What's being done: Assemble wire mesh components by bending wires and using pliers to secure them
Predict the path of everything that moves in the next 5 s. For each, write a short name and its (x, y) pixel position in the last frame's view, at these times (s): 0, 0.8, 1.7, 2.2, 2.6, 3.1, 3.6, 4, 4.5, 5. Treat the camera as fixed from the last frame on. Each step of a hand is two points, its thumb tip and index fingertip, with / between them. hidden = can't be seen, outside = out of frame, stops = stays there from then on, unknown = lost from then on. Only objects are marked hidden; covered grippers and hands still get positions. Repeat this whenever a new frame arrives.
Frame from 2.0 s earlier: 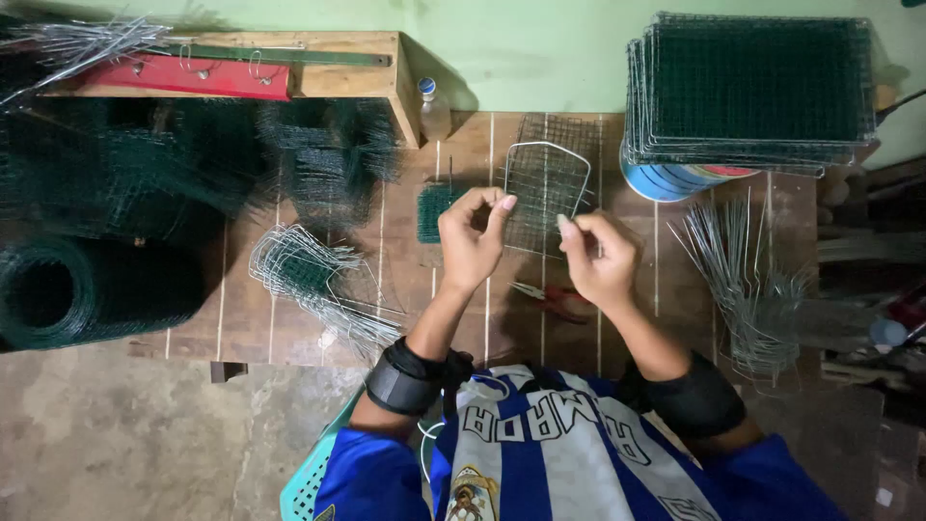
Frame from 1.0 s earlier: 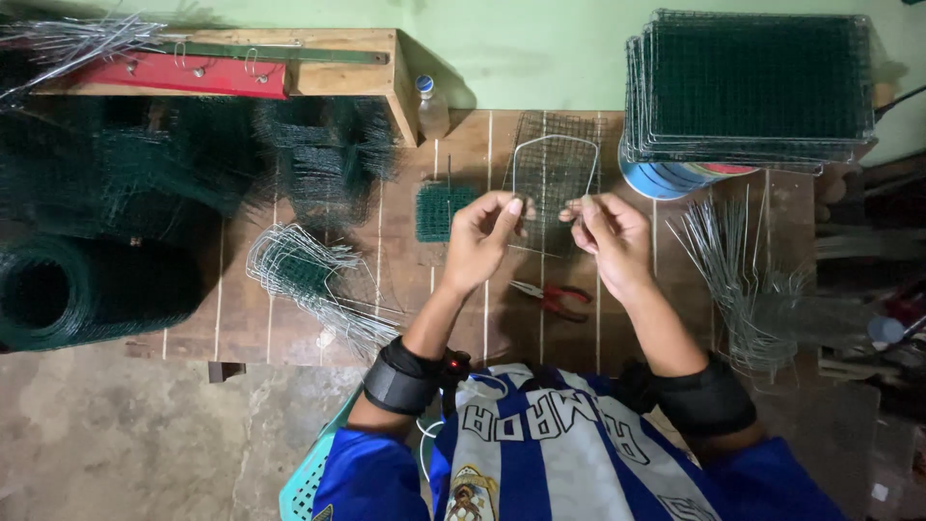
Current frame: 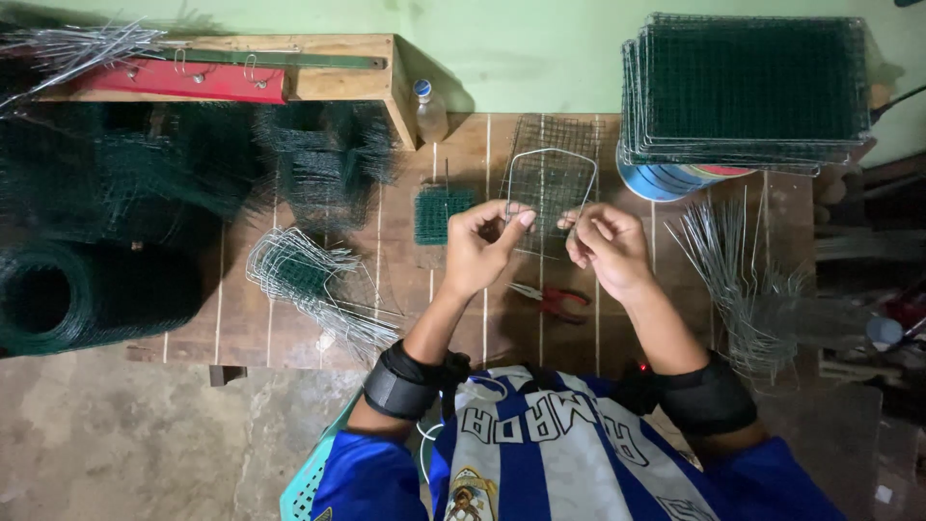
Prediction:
bent wire frame with mesh: (550, 188) (542, 187) (546, 186) (542, 196) (527, 200) (534, 203) (563, 209) stops
left hand: (529, 217)/(532, 213) (524, 217)/(525, 212) (514, 206)/(505, 200) (502, 204)/(508, 198) (496, 196)/(494, 202) (501, 200)/(499, 206) (531, 210)/(528, 214) (523, 204)/(522, 211) (526, 204)/(523, 200) (522, 200)/(522, 195)
right hand: (579, 221)/(575, 223) (568, 214)/(566, 213) (566, 219)/(571, 217) (561, 226)/(567, 226) (548, 231)/(555, 232) (579, 216)/(563, 211) (589, 208)/(583, 220) (602, 213)/(585, 213) (576, 220)/(577, 216) (583, 212)/(586, 206)

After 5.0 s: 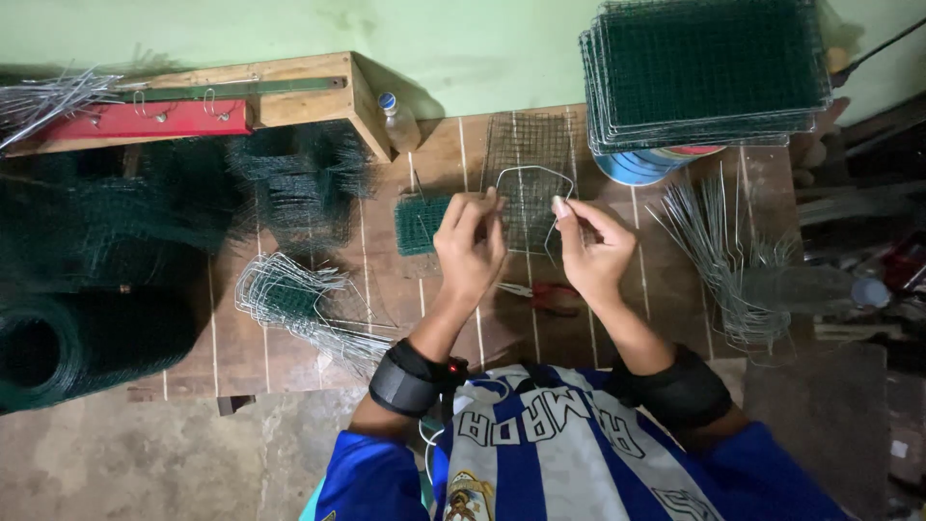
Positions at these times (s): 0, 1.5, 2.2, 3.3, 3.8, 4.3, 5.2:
bent wire frame with mesh: (532, 203) (532, 205) (544, 212) (540, 216) (509, 231) (434, 223) (426, 205)
left hand: (496, 203)/(495, 198) (499, 204)/(497, 212) (512, 219)/(511, 222) (511, 223)/(505, 225) (490, 242)/(486, 229) (432, 236)/(415, 230) (425, 240)/(378, 204)
right hand: (560, 207)/(562, 201) (587, 198)/(567, 196) (569, 202)/(572, 200) (573, 200)/(572, 199) (532, 224)/(531, 221) (536, 247)/(546, 243) (556, 306)/(555, 288)

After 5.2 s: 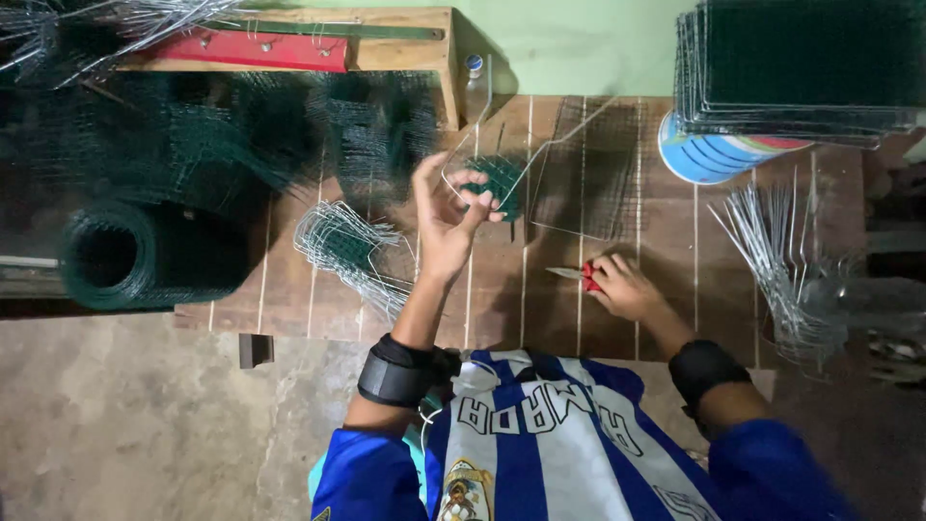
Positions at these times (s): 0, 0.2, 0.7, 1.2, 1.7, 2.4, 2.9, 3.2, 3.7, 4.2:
bent wire frame with mesh: (495, 162) (490, 157) (487, 151) (491, 145) (506, 138) (511, 134) (517, 137) (517, 143) (540, 155) (563, 173)
red-handled pliers: (587, 276) (586, 278) (566, 222) (573, 228) (614, 210) (616, 212) (610, 225) (613, 226) (611, 222) (612, 233)
left hand: (487, 198)/(448, 155) (487, 198)/(465, 155) (489, 193)/(457, 149) (495, 190)/(459, 144) (511, 181)/(479, 133) (514, 182)/(486, 133) (514, 190)/(499, 146) (509, 191)/(494, 146) (529, 211)/(514, 150) (536, 229)/(530, 160)
right hand: (591, 295)/(592, 277) (594, 298)/(595, 277) (570, 238)/(578, 227) (573, 244)/(585, 229) (594, 229)/(603, 216) (597, 234)/(613, 222) (590, 245)/(603, 244) (591, 248)/(601, 242) (586, 242)/(608, 231) (579, 245)/(601, 230)

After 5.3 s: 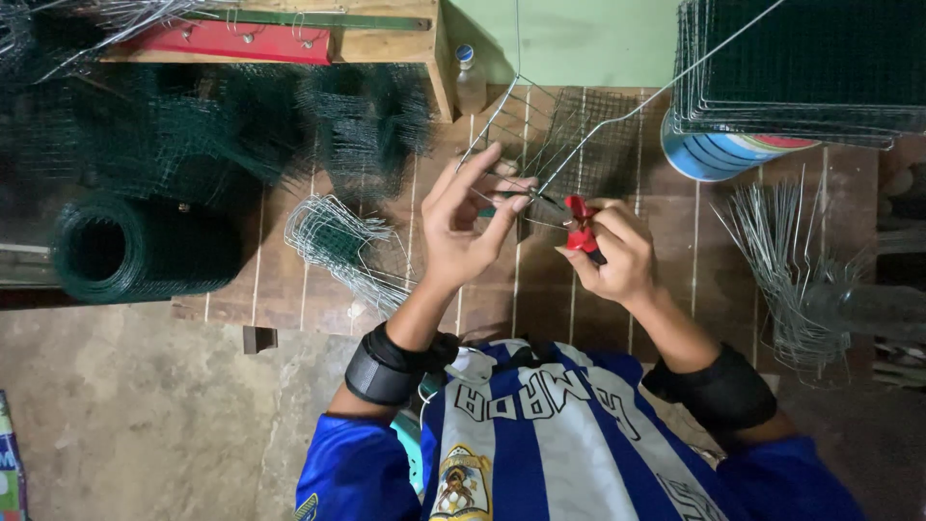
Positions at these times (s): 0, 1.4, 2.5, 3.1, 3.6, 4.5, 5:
bent wire frame with mesh: (527, 145) (530, 151) (561, 170) (492, 147) (422, 190) (371, 268) (384, 262)
red-handled pliers: (577, 224) (580, 228) (574, 228) (570, 232) (550, 277) (522, 294) hidden
left hand: (517, 199)/(498, 144) (512, 203)/(496, 137) (518, 222)/(531, 160) (486, 199)/(466, 141) (432, 232)/(404, 196) (351, 293)/(342, 277) (367, 267)/(375, 261)
right hand: (560, 246)/(578, 231) (563, 252)/(581, 240) (556, 242)/(582, 224) (567, 257)/(583, 246) (558, 296)/(558, 282) (410, 253)/(396, 240) (399, 247)/(394, 244)

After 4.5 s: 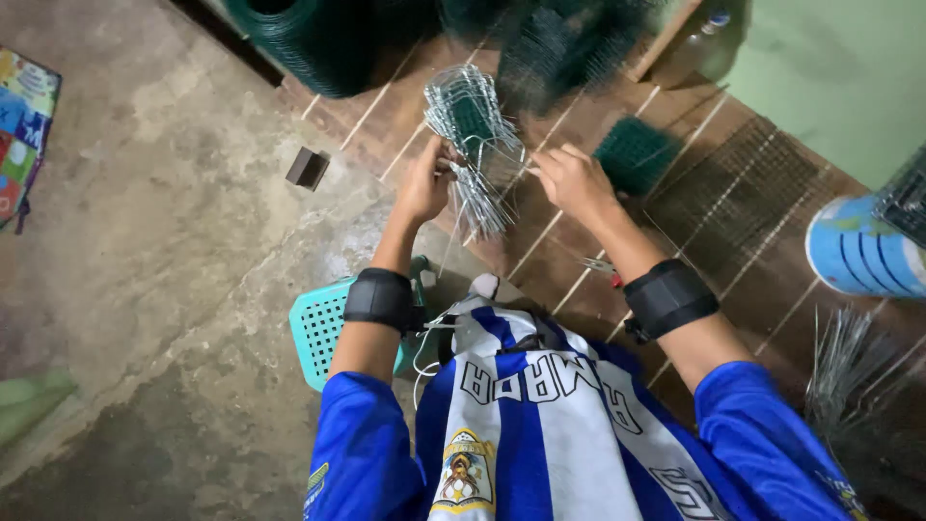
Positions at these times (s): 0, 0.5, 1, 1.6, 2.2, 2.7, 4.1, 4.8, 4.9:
bent wire frame with mesh: (486, 162) (494, 165) (502, 130) (498, 126) (496, 131) (500, 137) (490, 128) stops
left hand: (446, 173)/(452, 152) (471, 160)/(480, 159) (479, 163)/(480, 169) (479, 159)/(479, 177) (476, 168)/(476, 177) (480, 171)/(478, 180) (472, 170)/(469, 164) stops
right hand: (534, 172)/(532, 151) (523, 160)/(521, 155) (520, 161)/(523, 166) (518, 154)/(521, 169) (520, 162)/(517, 173) (524, 172)/(520, 180) (512, 158)/(508, 169) (520, 148)/(517, 164) (518, 152)/(511, 166)

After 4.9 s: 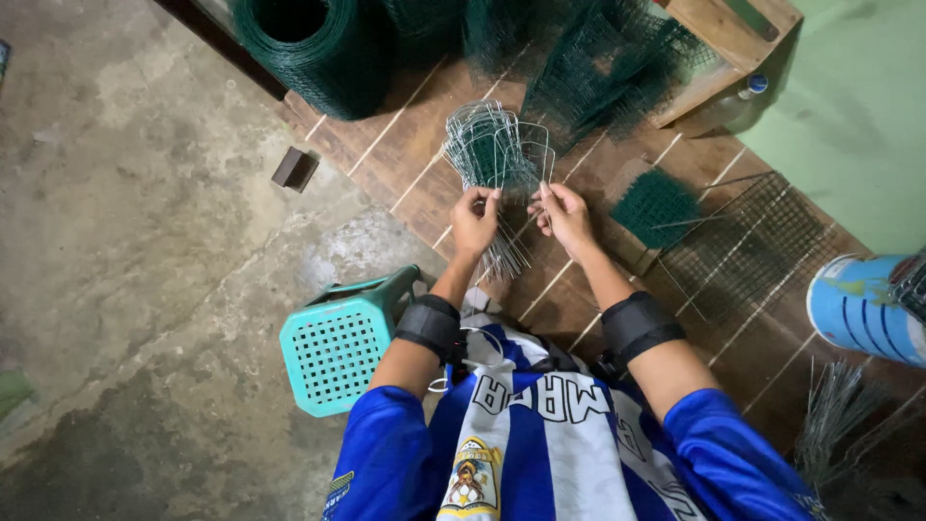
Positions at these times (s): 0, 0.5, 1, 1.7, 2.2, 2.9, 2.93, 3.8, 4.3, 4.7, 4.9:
bent wire frame with mesh: (524, 155) (516, 178) (507, 172) (488, 120) hidden hidden hidden hidden hidden hidden hidden
stack of bent wire frames with mesh: (486, 155) (486, 155) (481, 144) (479, 131) (479, 135) (479, 140) (479, 140) (627, 282) stops
left hand: (496, 191)/(495, 195) (498, 222)/(486, 205) (496, 223)/(477, 187) (479, 173)/(458, 149) (481, 172)/(458, 151) (479, 179)/(460, 159) (479, 180)/(459, 159) (640, 287)/(645, 279) (684, 337)/(702, 327) (705, 369)/(716, 368) (707, 393)/(727, 393)
right hand: (544, 186)/(536, 197) (534, 203)/(531, 206) (527, 193)/(524, 198) (519, 143)/(518, 144) (516, 154)/(519, 126) (508, 165)/(516, 126) (509, 165)/(517, 127) (660, 291)/(664, 287) (743, 353)/(744, 353) (750, 395)/(757, 392) (739, 420)/(746, 420)

